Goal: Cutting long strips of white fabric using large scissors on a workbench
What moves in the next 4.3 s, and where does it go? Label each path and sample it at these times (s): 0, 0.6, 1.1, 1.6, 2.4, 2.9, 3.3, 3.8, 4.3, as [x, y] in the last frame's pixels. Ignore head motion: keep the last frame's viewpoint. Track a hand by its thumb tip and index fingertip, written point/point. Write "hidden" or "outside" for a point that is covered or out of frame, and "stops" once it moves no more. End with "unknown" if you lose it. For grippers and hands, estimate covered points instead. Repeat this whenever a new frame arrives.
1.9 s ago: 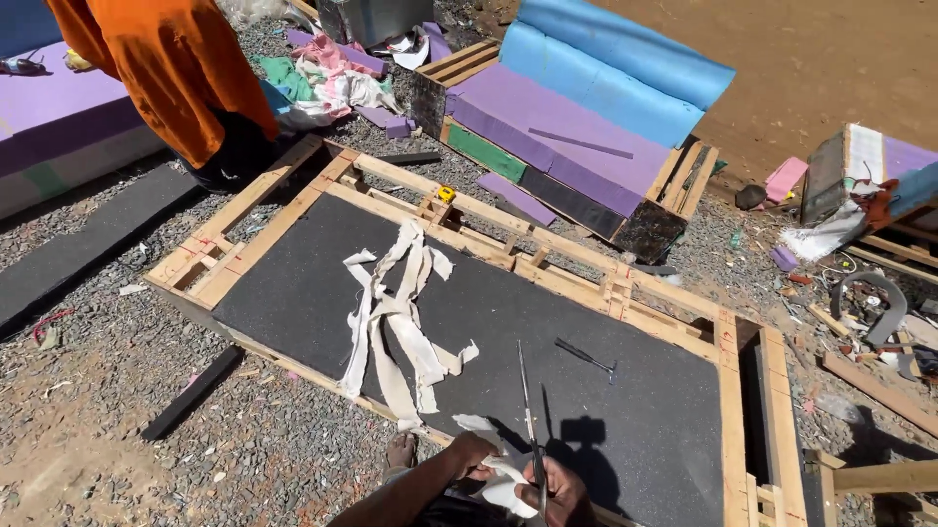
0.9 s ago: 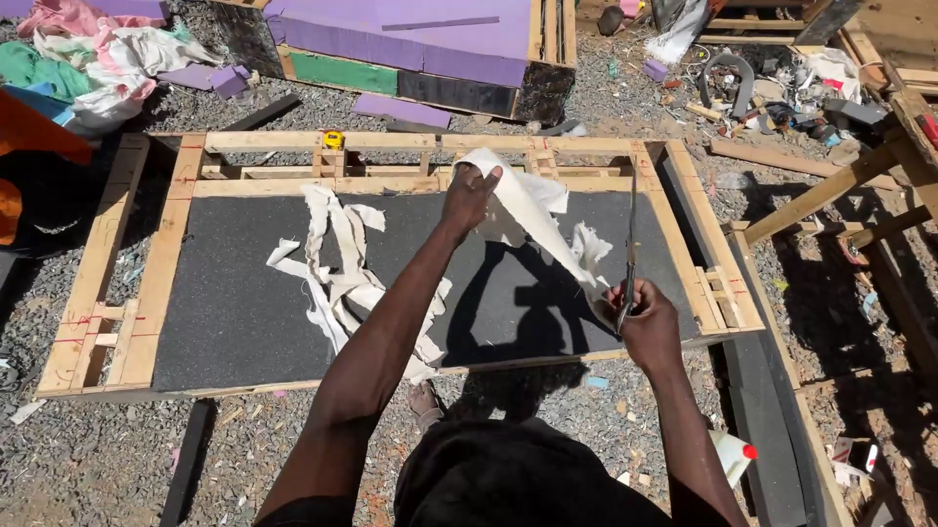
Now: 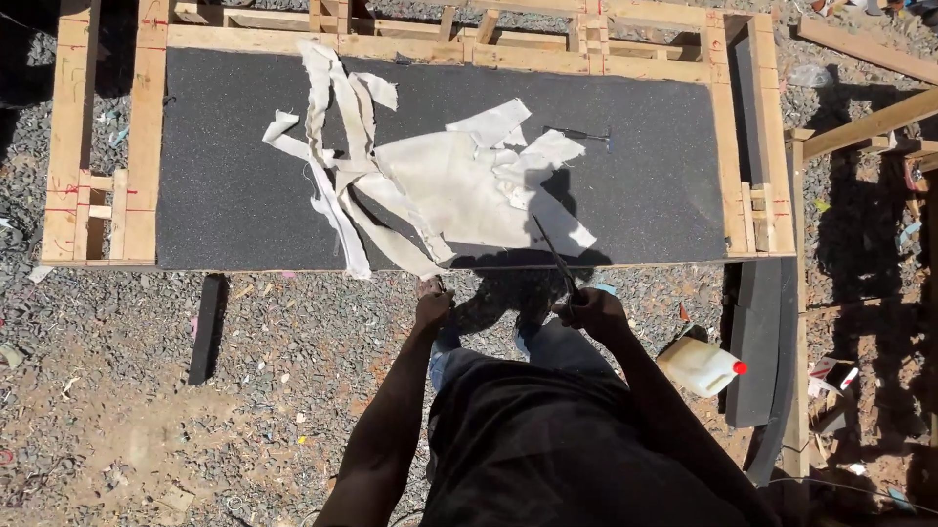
large metal scissors: [561, 266] [594, 223] [566, 227] [581, 235] [581, 275] [592, 272] [746, 32] [658, 198] [586, 347]
large white fabric piece: [469, 187] [469, 187] [469, 187] [507, 188] [462, 227] [464, 221] [481, 64] [487, 141] [495, 171]
left hand: [452, 289]/[449, 300] [556, 306]/[551, 316] [552, 341]/[547, 350] [543, 292]/[541, 296] [431, 287]/[458, 295] unknown
right hand: [549, 310]/[562, 315] [599, 257]/[605, 250] [565, 261]/[569, 259] [566, 260]/[570, 258] [561, 321]/[563, 321] [565, 290]/[566, 296] [696, 58]/[694, 62] [624, 234]/[627, 235] [577, 367]/[571, 370]

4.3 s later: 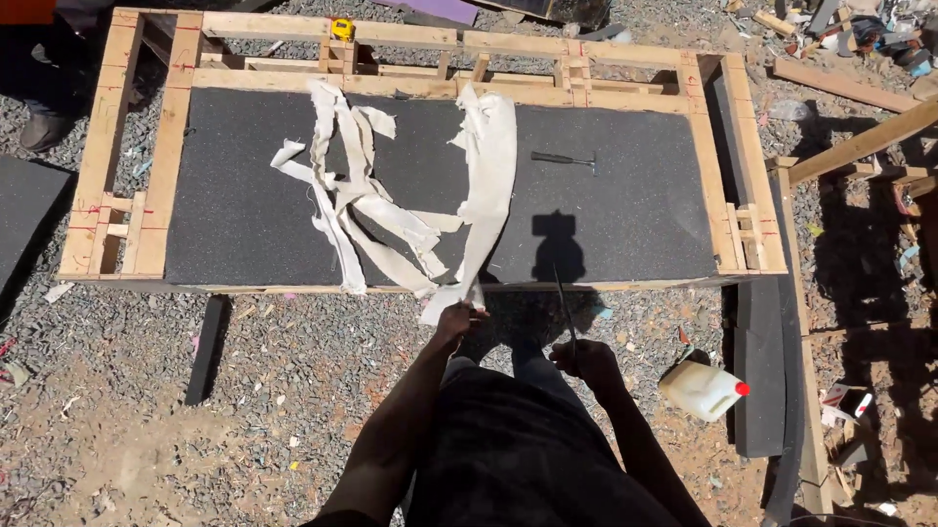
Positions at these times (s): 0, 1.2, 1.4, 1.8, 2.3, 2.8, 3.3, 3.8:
large metal scissors: [569, 325] [584, 300] [617, 310] [671, 276] [768, 197] [590, 288] [589, 292] [598, 272]
large white fabric piece: [488, 183] [496, 227] [512, 254] [532, 250] [583, 102] [507, 226] [513, 214] [512, 207]
left hand: [480, 302]/[483, 303] [500, 261]/[500, 279] [504, 263]/[507, 279] [526, 186]/[510, 198] [513, 13]/[497, 8] [506, 287]/[497, 293] [521, 296]/[532, 328] [507, 266]/[507, 279]
right hand: [560, 344]/[556, 349] [579, 330]/[562, 329] [602, 358]/[601, 355] [651, 303]/[649, 307] [707, 229]/[715, 230] [569, 305]/[562, 305] [569, 304]/[564, 302] [571, 287]/[570, 291]

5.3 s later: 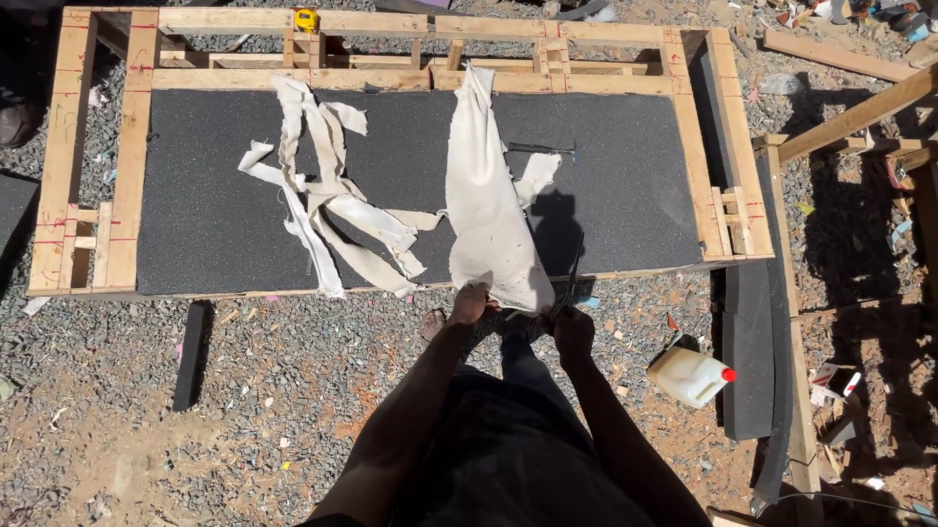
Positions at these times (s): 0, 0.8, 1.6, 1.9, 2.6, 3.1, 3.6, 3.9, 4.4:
large metal scissors: [570, 285] [561, 315] [528, 332] [521, 330] [506, 314] [503, 310] [497, 303] [495, 298] [492, 286]
large white fabric piece: [488, 205] [478, 191] [480, 185] [477, 186] [474, 187] [476, 186] [474, 180] stops
left hand: [502, 286]/[497, 283] [514, 305]/[498, 303] [505, 301]/[489, 285] [500, 308]/[480, 276] [502, 313]/[476, 271] [503, 311]/[477, 269] [482, 297]/[495, 277] [482, 272]/[481, 292] [489, 275]/[482, 286]
right hand: [544, 306]/[545, 306] [548, 324]/[547, 338] [556, 331]/[522, 373] [551, 322]/[520, 368] [520, 299]/[506, 339] [521, 294]/[500, 337] [510, 306]/[507, 335] [515, 311]/[507, 332] [504, 297]/[495, 333]

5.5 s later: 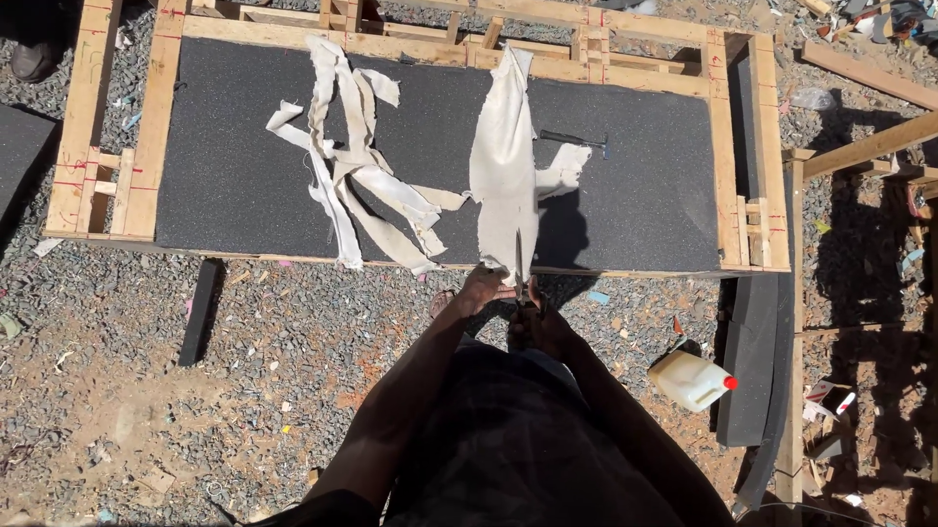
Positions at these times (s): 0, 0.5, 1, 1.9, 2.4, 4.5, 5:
large metal scissors: [519, 274] [511, 275] [504, 272] [497, 282] [501, 275] [503, 261] [500, 265]
large white fabric piece: [504, 164] [496, 169] [489, 168] stops
left hand: [499, 269]/[496, 274] [486, 270]/[494, 281] [493, 276]/[479, 278] [478, 299]/[494, 291] [489, 308]/[489, 317] unknown
right hand: [526, 281]/[505, 317] [519, 280]/[506, 319] [508, 277]/[498, 319] [504, 276]/[493, 311] [503, 270]/[493, 309] [510, 267]/[519, 295] [508, 259]/[508, 297]

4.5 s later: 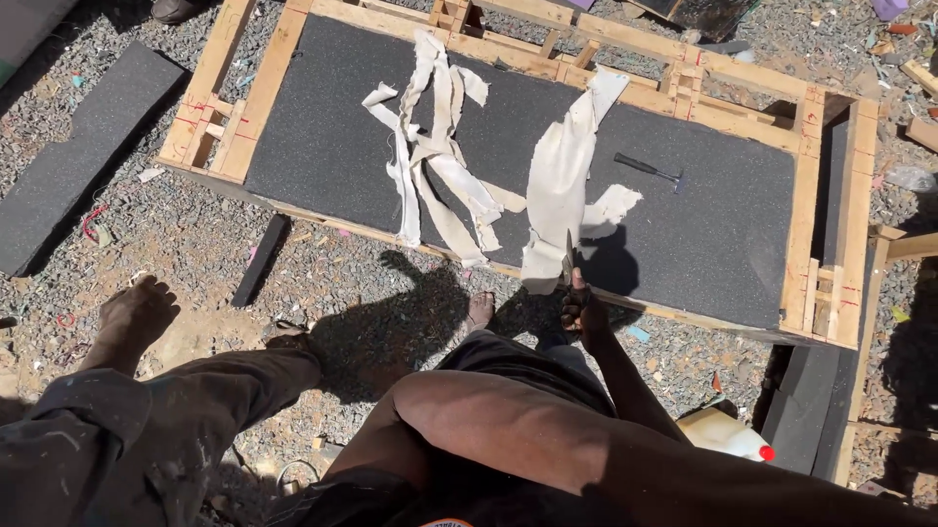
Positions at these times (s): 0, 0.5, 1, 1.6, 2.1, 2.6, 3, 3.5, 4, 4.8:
large metal scissors: [570, 263] [568, 264] [572, 265] [600, 262] [628, 261] [622, 267] [607, 269] [576, 253] [574, 244] [575, 244]
large white fabric piece: [561, 179] [561, 179] [561, 179] [561, 179] [582, 182] [585, 181] [576, 182] [571, 172] [564, 174] [570, 167]
right hand: [576, 270]/[579, 299] [578, 260]/[570, 297] [586, 268]/[575, 300] [611, 269]/[601, 293] [637, 260]/[626, 298] [632, 274]/[621, 303] [619, 276]/[603, 318] [589, 252]/[575, 293] [584, 244]/[562, 292] [588, 235]/[573, 265]

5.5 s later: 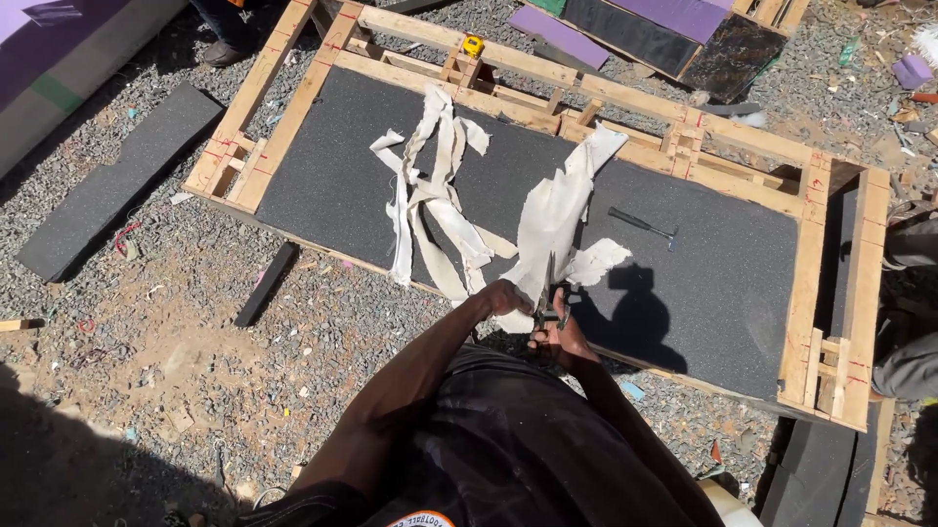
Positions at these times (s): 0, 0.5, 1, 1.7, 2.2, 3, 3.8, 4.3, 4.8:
large metal scissors: [547, 291] [548, 295] [546, 294] [548, 288] [542, 291] [552, 338] [548, 338] [541, 309] [534, 318]
left hand: [535, 312]/[525, 302] [535, 321]/[524, 310] [533, 322]/[520, 309] [528, 321]/[511, 306] [523, 328]/[506, 315] [529, 284]/[521, 315] [539, 291]/[528, 306] [538, 291]/[526, 286] [522, 285]/[516, 299]
right hand: [559, 287]/[535, 330] [564, 284]/[539, 321] [559, 289]/[537, 321] [552, 286]/[540, 318] [535, 296]/[531, 325] [535, 337]/[535, 339] [527, 367]/[525, 350] [539, 313]/[536, 349] [521, 331]/[532, 349]

